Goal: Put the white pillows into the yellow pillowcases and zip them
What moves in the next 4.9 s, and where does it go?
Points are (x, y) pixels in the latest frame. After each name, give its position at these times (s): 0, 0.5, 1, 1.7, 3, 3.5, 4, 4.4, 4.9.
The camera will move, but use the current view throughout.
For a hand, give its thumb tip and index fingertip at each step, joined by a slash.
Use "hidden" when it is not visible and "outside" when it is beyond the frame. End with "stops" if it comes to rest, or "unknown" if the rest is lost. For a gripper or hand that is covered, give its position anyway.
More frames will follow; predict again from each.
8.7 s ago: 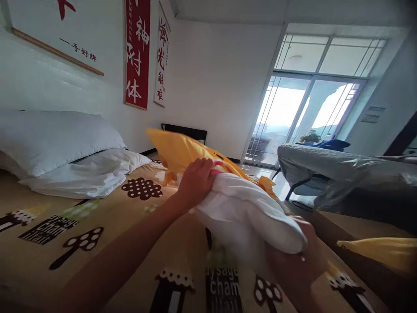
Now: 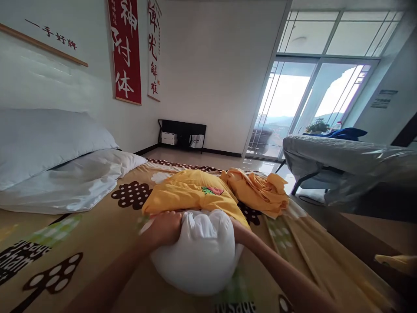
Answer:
white pillow: (197, 248) (214, 267) (203, 266) (197, 282) (204, 251) (199, 246) (203, 247) (207, 249) (200, 253)
yellow pillowcase with watermelon print: (192, 193) (194, 196) (196, 198) (198, 199) (194, 194) (194, 191) (191, 191) (196, 193) (196, 193)
left hand: (180, 226)/(180, 231) (197, 231)/(190, 244) (204, 217)/(193, 231) (217, 226)/(200, 235) (214, 204)/(202, 210) (219, 201)/(212, 207) (212, 193)/(210, 203) (173, 240)/(179, 236) (192, 234)/(194, 229)
right hand: (216, 229)/(213, 224) (234, 241)/(229, 241) unknown

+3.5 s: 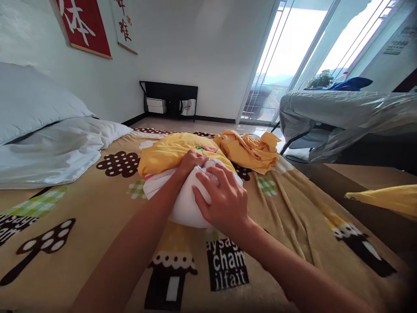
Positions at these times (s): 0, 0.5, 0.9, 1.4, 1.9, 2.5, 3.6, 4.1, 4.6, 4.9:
white pillow: (189, 200) (193, 201) (196, 202) (190, 206) (189, 204) (191, 204) (219, 172) (226, 166) (239, 177) (207, 190)
yellow pillowcase with watermelon print: (181, 150) (178, 151) (184, 152) (184, 152) (184, 152) (190, 150) (180, 141) (181, 142) (161, 163) (151, 164)
left hand: (210, 157)/(202, 164) (201, 150)/(200, 160) (158, 197)/(165, 193) (182, 191)/(185, 187) (172, 175)/(179, 170) (181, 166)/(182, 161) (157, 166)/(160, 161) (173, 176)/(173, 180) (169, 202)/(164, 202) (159, 193)/(156, 192)
right hand: (196, 187)/(196, 177) (202, 187)/(205, 175) (211, 185)/(211, 187) (188, 200)/(183, 177) (201, 197)/(187, 185) (203, 197)/(187, 184) (247, 156)/(236, 148) (268, 142)/(257, 136) (285, 130)/(271, 121) (226, 165)/(217, 155)

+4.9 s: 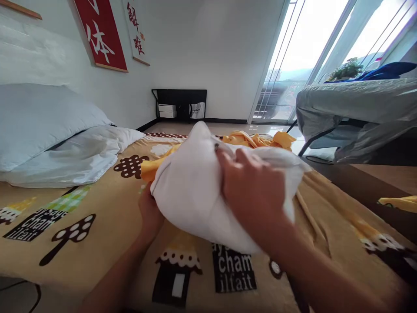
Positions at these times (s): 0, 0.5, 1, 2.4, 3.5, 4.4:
white pillow: (208, 190) (199, 207) (190, 227) (196, 224) (214, 218) (217, 210)
yellow pillowcase with watermelon print: (158, 165) (178, 157) hidden hidden (180, 170) (184, 160)
left hand: (166, 192)/(163, 191) (158, 192)/(154, 185) unknown
right hand: (227, 165)/(219, 155) (212, 193)/(203, 175) (193, 208)/(171, 193) (191, 203)/(187, 179) (208, 204)/(201, 186) (218, 196)/(217, 170)

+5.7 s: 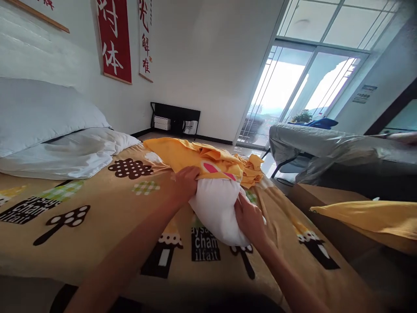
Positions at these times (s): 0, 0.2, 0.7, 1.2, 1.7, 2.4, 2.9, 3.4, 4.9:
white pillow: (220, 207) (214, 210) (208, 217) (197, 224) (194, 215) (192, 223) (188, 228) (157, 241) (158, 237)
yellow pillowcase with watermelon print: (194, 158) (192, 162) (180, 172) (176, 177) (170, 174) (171, 174) (166, 178) (158, 166) (165, 160)
left hand: (190, 176)/(195, 179) (183, 181)/(191, 181) (183, 200)/(180, 198) (159, 208)/(162, 207) (145, 211)/(148, 220) (155, 212)/(152, 221) (140, 230)/(148, 222) (175, 184)/(179, 181) (161, 187)/(169, 177)
right hand: (236, 199)/(233, 189) (231, 199)/(229, 188) (211, 208)/(208, 191) (189, 230)/(188, 203) (167, 222)/(164, 220) (175, 242)/(167, 217) (223, 217)/(217, 206) (174, 230)/(159, 221) (173, 236)/(172, 245)

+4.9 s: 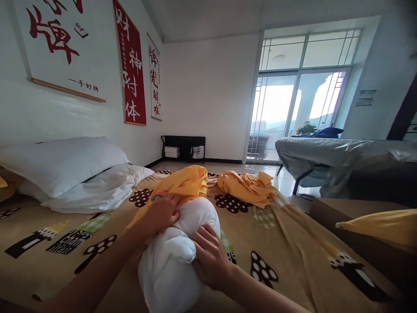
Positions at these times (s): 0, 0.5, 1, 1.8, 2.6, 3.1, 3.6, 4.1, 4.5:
white pillow: (179, 250) (178, 243) (180, 243) (180, 240) (179, 236) (187, 237) (183, 235) (186, 243) (182, 246)
yellow pillowcase with watermelon print: (179, 187) (176, 186) (177, 191) (170, 191) (181, 187) (187, 185) (179, 179) (184, 186) (181, 187)
left hand: (178, 210)/(183, 201) (179, 208)/(173, 215) (184, 220)/(178, 217) (164, 223)/(168, 214) unknown
right hand: (191, 248)/(191, 258) (181, 218)/(185, 226) unknown

